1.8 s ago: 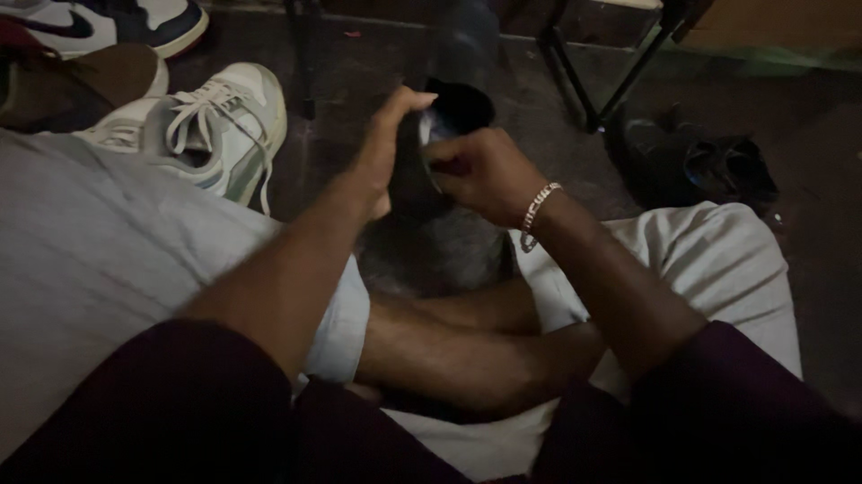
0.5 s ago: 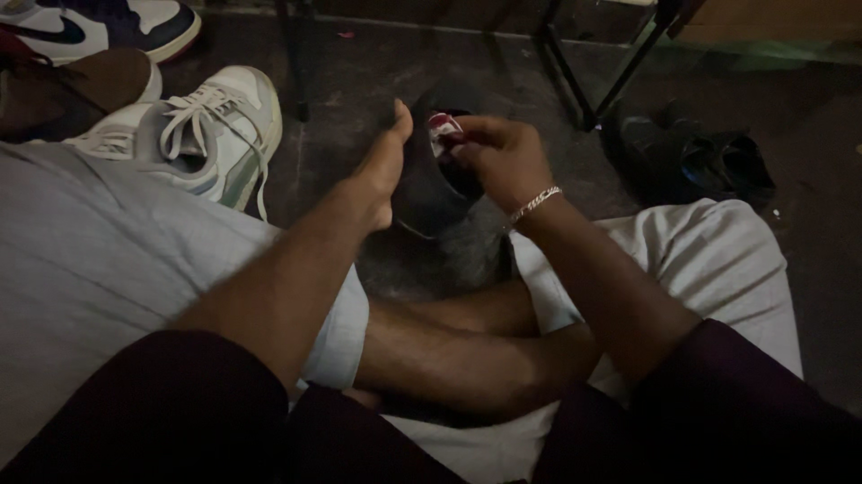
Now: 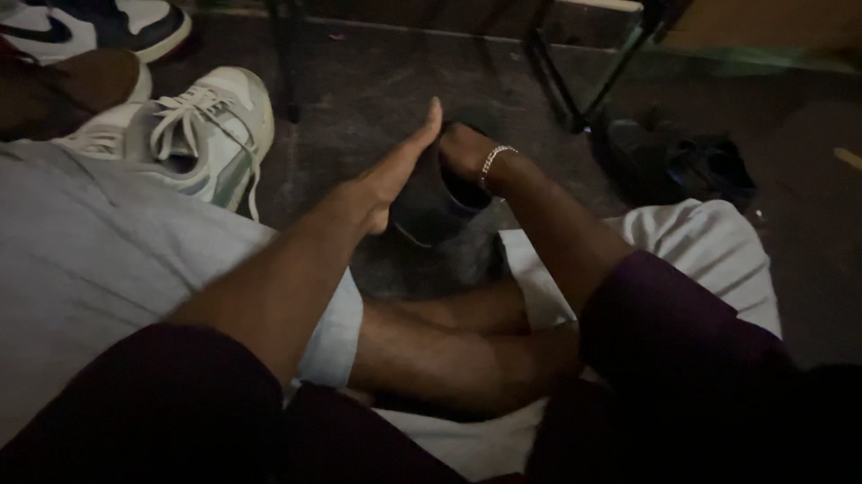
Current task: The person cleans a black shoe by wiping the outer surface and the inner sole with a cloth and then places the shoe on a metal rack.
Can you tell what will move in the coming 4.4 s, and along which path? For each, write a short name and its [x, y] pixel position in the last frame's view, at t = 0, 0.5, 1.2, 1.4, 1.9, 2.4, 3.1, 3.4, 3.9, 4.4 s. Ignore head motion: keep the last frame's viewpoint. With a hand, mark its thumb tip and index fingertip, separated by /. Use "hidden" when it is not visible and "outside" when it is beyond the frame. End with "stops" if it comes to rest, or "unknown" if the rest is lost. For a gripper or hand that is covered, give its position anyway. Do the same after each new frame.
black slip-on shoe: [438, 181] [449, 187] [437, 185] [432, 160] [429, 164] [451, 143] [441, 145] [430, 154] [445, 167] [441, 166]
red and white cloth: hidden hidden hidden [448, 170] [441, 132] [442, 127] [442, 120] [443, 117] hidden hidden
left hand: [436, 110]/[417, 134] [471, 135]/[424, 142] [433, 121]/[414, 143] [409, 100]/[412, 131] [413, 99]/[429, 138] [427, 103]/[423, 127] [419, 105]/[413, 124] [399, 113]/[395, 141] [431, 111]/[431, 128] [418, 119]/[415, 121]
right hand: [443, 141]/[446, 153] [459, 156]/[468, 152] [478, 215]/[487, 198] [460, 192]/[478, 202] [453, 137]/[446, 123] [476, 178]/[476, 174] [468, 204]/[469, 207] [442, 135]/[430, 112] [436, 142]/[441, 140] [437, 133]/[439, 138]

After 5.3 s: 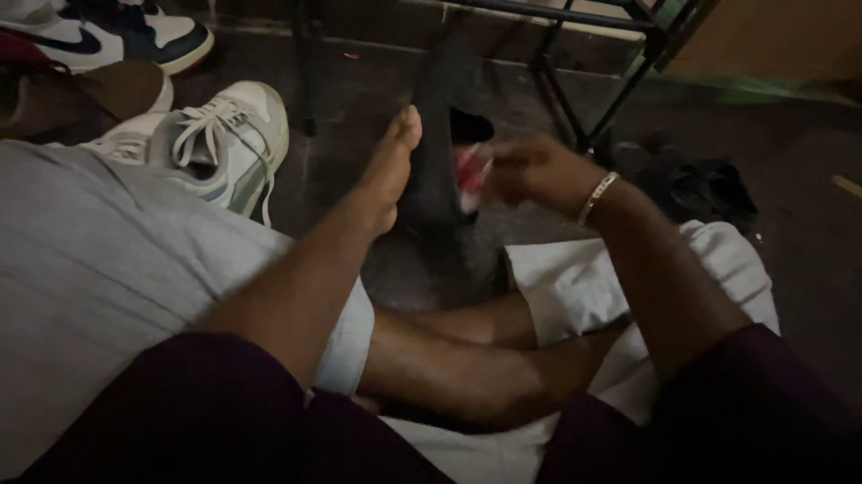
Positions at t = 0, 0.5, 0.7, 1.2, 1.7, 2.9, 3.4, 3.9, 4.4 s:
black slip-on shoe: [442, 132] [468, 118] [476, 111] [470, 74] [455, 110] [445, 136] [441, 157] stops
red and white cloth: [470, 175] [461, 201] [458, 212] [509, 202] [514, 199] [468, 131] [489, 134] [448, 136] [460, 134]
left hand: [412, 112]/[410, 110] [418, 113]/[418, 107] [423, 116]/[410, 106] [462, 171]/[400, 42] [445, 202]/[411, 114] [453, 178]/[407, 100] [453, 167]/[389, 122] [438, 188]/[425, 121] [437, 197]/[423, 125]
right hand: [478, 189]/[460, 180] [468, 209]/[459, 201] [460, 217]/[463, 226] [519, 193]/[515, 203] [520, 183]/[518, 198] [477, 148]/[478, 127] [496, 150]/[509, 142] [459, 156]/[463, 122] [460, 140]/[473, 134]

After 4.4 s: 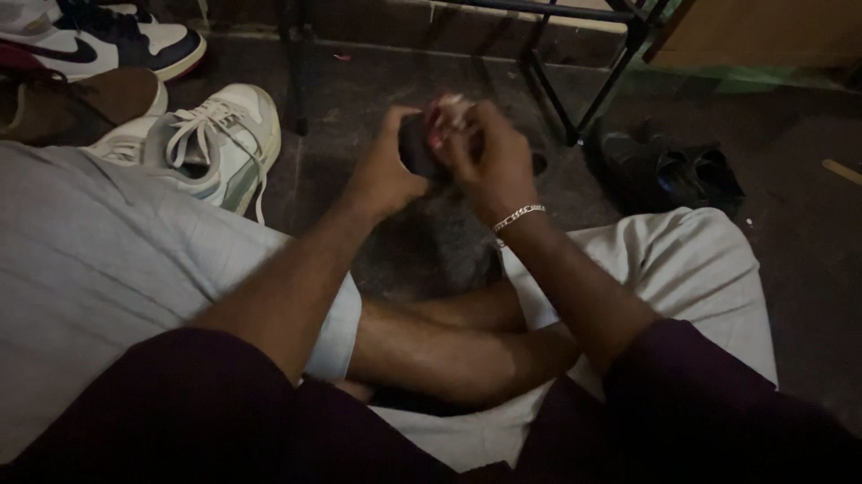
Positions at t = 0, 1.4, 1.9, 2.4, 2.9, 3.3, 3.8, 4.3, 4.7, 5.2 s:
black slip-on shoe: [428, 148] [433, 154] [441, 173] [441, 170] [438, 163] [428, 167] [430, 174] [446, 181] [426, 175] [428, 170]
red and white cloth: [448, 124] [476, 148] [475, 150] [427, 170] [498, 150] [470, 151] [454, 159] [505, 153] [456, 156] [465, 155]
left hand: [430, 187]/[414, 117] [435, 190]/[404, 118] [440, 142]/[402, 142] [420, 122]/[417, 141] [423, 135]/[393, 134] [442, 164]/[396, 132] [442, 190]/[404, 142] [451, 188]/[405, 152] [447, 183]/[397, 146] [449, 183]/[404, 145]
right hand: [449, 129]/[462, 124] [490, 142]/[497, 139] [491, 144]/[499, 140] [440, 162]/[446, 155] [506, 140]/[516, 148] [482, 141]/[486, 138] [465, 146]/[476, 143] [513, 144]/[522, 146] [458, 151]/[473, 143] [471, 141]/[490, 149]

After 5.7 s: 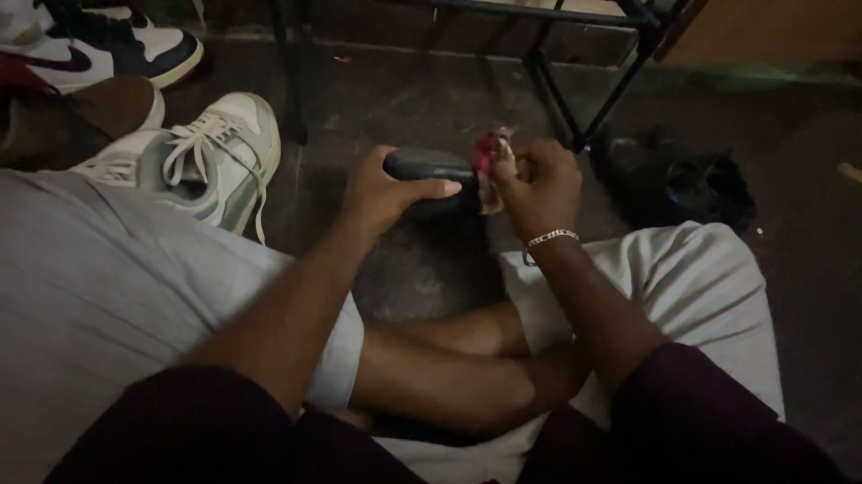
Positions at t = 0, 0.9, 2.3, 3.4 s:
black slip-on shoe: [435, 181] [442, 185] [429, 174] [457, 189]
red and white cloth: [494, 167] [501, 170] [464, 172] [533, 165]
right hand: [495, 162]/[514, 160] [507, 164]/[521, 157] [465, 166]/[484, 160] [535, 152]/[550, 146]

